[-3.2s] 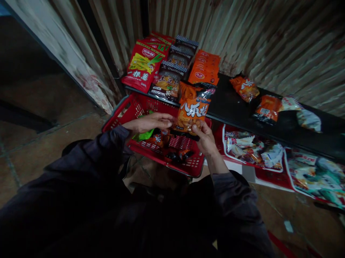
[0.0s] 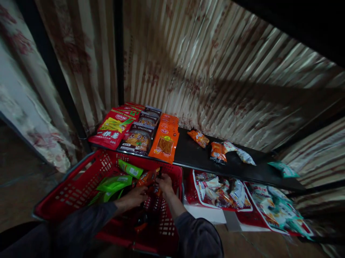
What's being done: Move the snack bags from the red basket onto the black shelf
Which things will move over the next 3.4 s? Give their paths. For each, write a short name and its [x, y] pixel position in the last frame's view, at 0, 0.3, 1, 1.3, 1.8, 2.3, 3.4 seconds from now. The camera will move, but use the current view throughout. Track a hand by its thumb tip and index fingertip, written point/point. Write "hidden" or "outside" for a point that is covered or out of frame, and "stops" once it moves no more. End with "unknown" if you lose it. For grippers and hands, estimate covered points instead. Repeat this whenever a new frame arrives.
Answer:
orange snack bag with black ends: [149, 178] [151, 187] [162, 179] [156, 179] [155, 175] [148, 174] [158, 194]
left hand: [150, 198]/[154, 192] [144, 184]/[145, 182] [151, 191]/[154, 183] [142, 184]/[145, 171] [139, 171]/[143, 164] [133, 164]/[133, 165] [159, 171]/[156, 169]
right hand: [154, 177]/[157, 173] [161, 180]/[160, 176] [178, 171]/[179, 169] [177, 173]/[175, 167] [174, 172]/[174, 173] [165, 184]/[164, 182] [170, 173]/[165, 178]

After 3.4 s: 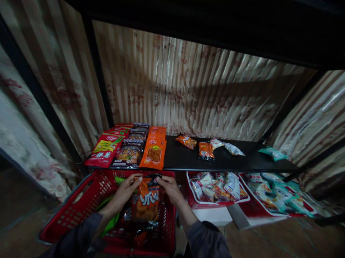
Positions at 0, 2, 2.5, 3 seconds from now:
orange snack bag with black ends: [148, 199] [171, 134] [181, 135] [172, 134]
left hand: [144, 177]/[145, 177] [176, 138]/[168, 132] [184, 138]/[179, 135] [177, 137]/[171, 135]
right hand: [156, 178]/[155, 184] [175, 137]/[174, 138] [181, 138]/[181, 140] [174, 136]/[177, 135]

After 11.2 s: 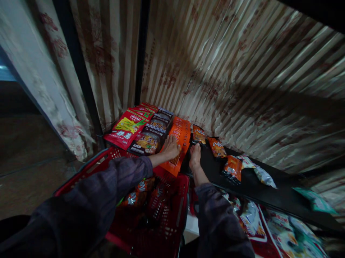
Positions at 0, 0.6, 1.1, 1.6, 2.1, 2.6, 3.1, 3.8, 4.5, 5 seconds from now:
stack of flat orange snack packets: [177, 145] [176, 146] [176, 145] [174, 147] [169, 140] stops
left hand: [178, 146]/[173, 138] [167, 174]/[167, 158] [167, 173]/[167, 158] [160, 171]/[162, 155] [140, 160]/[143, 149] [138, 160]/[143, 149] [141, 157]/[144, 147] [140, 158]/[145, 146] [146, 146]/[149, 138] [158, 134]/[157, 126]
right hand: [198, 145]/[195, 142] [189, 156]/[182, 154] [185, 154]/[180, 153] unknown

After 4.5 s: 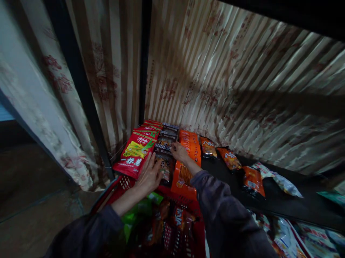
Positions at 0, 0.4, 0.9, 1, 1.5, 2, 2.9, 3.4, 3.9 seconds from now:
left hand: [159, 171]/[160, 160] [168, 153]/[166, 144] [171, 151]/[167, 145] stops
right hand: [170, 148]/[169, 144] [171, 142]/[171, 140] [173, 140]/[173, 138] [174, 140]/[173, 137] [172, 137]/[172, 135] [163, 133]/[164, 134] stops

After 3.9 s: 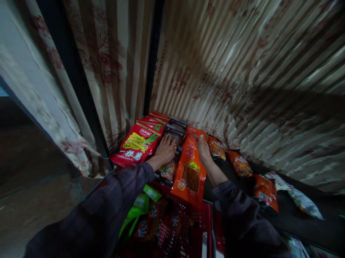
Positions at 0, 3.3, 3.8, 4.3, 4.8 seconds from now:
left hand: [175, 147]/[174, 140] [167, 169]/[166, 155] [182, 199]/[185, 182] [183, 210]/[188, 195] outside

